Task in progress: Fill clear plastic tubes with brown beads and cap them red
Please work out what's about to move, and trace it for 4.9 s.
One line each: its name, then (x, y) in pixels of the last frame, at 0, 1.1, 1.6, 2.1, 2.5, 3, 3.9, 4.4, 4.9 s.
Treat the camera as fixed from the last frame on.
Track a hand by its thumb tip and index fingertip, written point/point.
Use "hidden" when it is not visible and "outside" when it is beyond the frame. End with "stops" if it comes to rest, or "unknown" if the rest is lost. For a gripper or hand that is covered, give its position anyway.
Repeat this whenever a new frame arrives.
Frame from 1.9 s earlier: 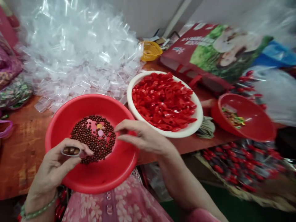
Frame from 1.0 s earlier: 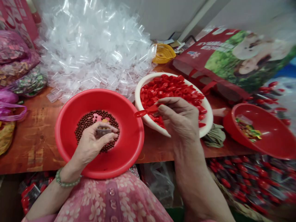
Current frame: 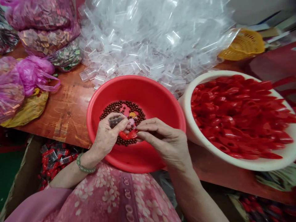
clear plastic tube: (117, 121) (118, 125) (120, 131) (125, 133) (124, 132) (124, 127) (115, 151) (47, 156) hidden
red plastic cap: (129, 134) hidden (126, 125) (131, 126) (126, 126) (125, 120) (114, 145) (51, 154) hidden
left hand: (131, 120)/(126, 120) (135, 129)/(131, 127) (142, 133)/(134, 138) (145, 143)/(132, 143) (143, 141)/(128, 142) (145, 135)/(128, 138) (111, 134)/(114, 149) (55, 155)/(57, 157) (84, 104)/(87, 101)
right hand: (137, 133)/(137, 131) (134, 136)/(128, 134) (127, 129)/(127, 123) (130, 129)/(131, 125) (125, 138)/(124, 126) (123, 135)/(122, 115) (121, 152)/(111, 138) (118, 105)/(126, 102) (103, 135)/(107, 138)

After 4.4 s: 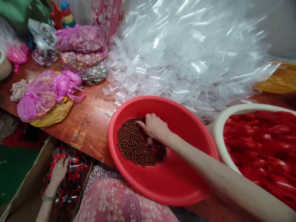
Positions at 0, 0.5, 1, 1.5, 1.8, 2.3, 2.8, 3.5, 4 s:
clear plastic tube: hidden hidden hidden hidden (111, 120) (149, 144) (149, 141) (161, 147) (157, 147)
handful of brown beads: hidden hidden hidden (147, 147) (160, 139) (196, 134) (191, 130) (186, 137) (186, 141)
left hand: (68, 158)/(69, 160) (106, 115)/(108, 112) (128, 108)/(129, 107) (118, 118)/(122, 127) (112, 118)/(112, 111) (152, 149)/(157, 142) (156, 141)/(149, 133) (169, 149)/(155, 142) (172, 154)/(163, 147)
right hand: (138, 121)/(147, 119) (120, 149)/(123, 153) (121, 157)/(129, 164) (141, 137)/(140, 148) (157, 125)/(154, 134) (204, 104)/(186, 126) (202, 103)/(185, 123) (207, 112)/(186, 127) (212, 115)/(193, 131)

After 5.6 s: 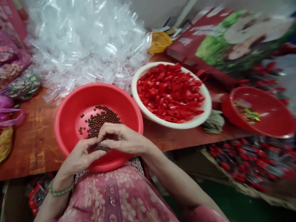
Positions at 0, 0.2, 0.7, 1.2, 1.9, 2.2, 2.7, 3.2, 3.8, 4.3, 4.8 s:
clear plastic tube: (100, 147) (103, 149) (101, 131) (101, 131) (95, 137) (99, 139) (99, 134) (102, 137) (100, 135) stops
red plastic cap: hidden hidden hidden hidden (112, 133) (113, 133) (115, 133) (115, 123) (111, 124) (103, 127) (103, 125)
left hand: (107, 150)/(110, 146) (109, 152)/(112, 150) (107, 135)/(105, 127) (102, 144)/(102, 126) (105, 140)/(100, 136) (111, 145)/(104, 143) (98, 140)/(103, 137) (104, 142)/(105, 137) (100, 139)/(101, 134) (99, 139)/(98, 137) (100, 139)/(99, 136)
right hand: (103, 144)/(102, 144) (104, 151)/(105, 142) (149, 112)/(151, 111) unknown

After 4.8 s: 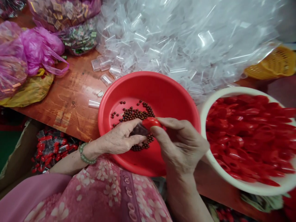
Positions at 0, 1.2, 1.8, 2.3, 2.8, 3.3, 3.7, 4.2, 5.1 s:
clear plastic tube: (140, 130) (140, 131) (140, 129) (136, 140) (102, 134) (65, 100) stops
red plastic cap: (152, 123) (148, 124) (144, 123) (125, 119) (105, 115) (72, 97) stops
clear plastic tube: (94, 104) (94, 104) (94, 104) (94, 104) (94, 104) (94, 104) (90, 102) (84, 98) (137, 130)
handful of brown beads: hidden hidden hidden hidden hidden hidden hidden (131, 130) (164, 121)
right hand: (150, 128)/(156, 122) (146, 129)/(146, 120) (130, 140)/(145, 115) (127, 141)/(139, 119) (110, 133)/(96, 121) (136, 119)/(144, 114) (115, 139)/(119, 137) (121, 121)/(122, 131) (203, 94)/(167, 111)

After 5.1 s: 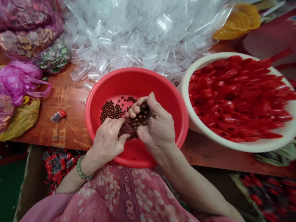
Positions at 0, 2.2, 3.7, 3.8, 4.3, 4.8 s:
clear plastic tube: (125, 129) (128, 123) (123, 127) stops
red plastic cap: hidden (204, 102) (134, 116) (132, 118) (132, 115) (124, 117)
left hand: (127, 133)/(128, 121) (144, 129)/(139, 124) (133, 133)/(132, 130) (134, 133)/(132, 131) (133, 130)/(132, 127) (133, 131)/(130, 131)
right hand: (160, 83)/(141, 105) (195, 105)/(202, 94) (132, 120)/(135, 112) (130, 121)/(132, 116) (132, 116)/(136, 112) (125, 119)/(130, 118)

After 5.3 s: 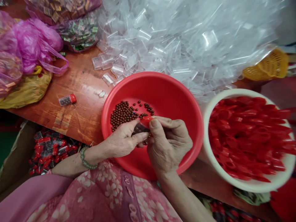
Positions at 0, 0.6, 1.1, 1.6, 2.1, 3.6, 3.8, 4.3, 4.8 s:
clear plastic tube: (141, 129) (137, 128) (137, 122) (139, 127) (139, 129) (119, 134) (96, 120) (73, 105) hidden
red plastic cap: (147, 121) (144, 121) (141, 115) (145, 120) (146, 121) hidden (81, 107) hidden hidden
left hand: (152, 134)/(148, 135) (154, 132)/(144, 136) (153, 125)/(144, 131) (151, 131)/(145, 136) (153, 135)/(146, 138) unknown
right hand: (152, 121)/(155, 125) (146, 126)/(149, 122) (130, 131)/(141, 108) (137, 137)/(141, 112) (145, 127)/(146, 118) (121, 134)/(121, 113) (133, 118)/(133, 109) (131, 123)/(138, 120) (120, 151)/(127, 152)

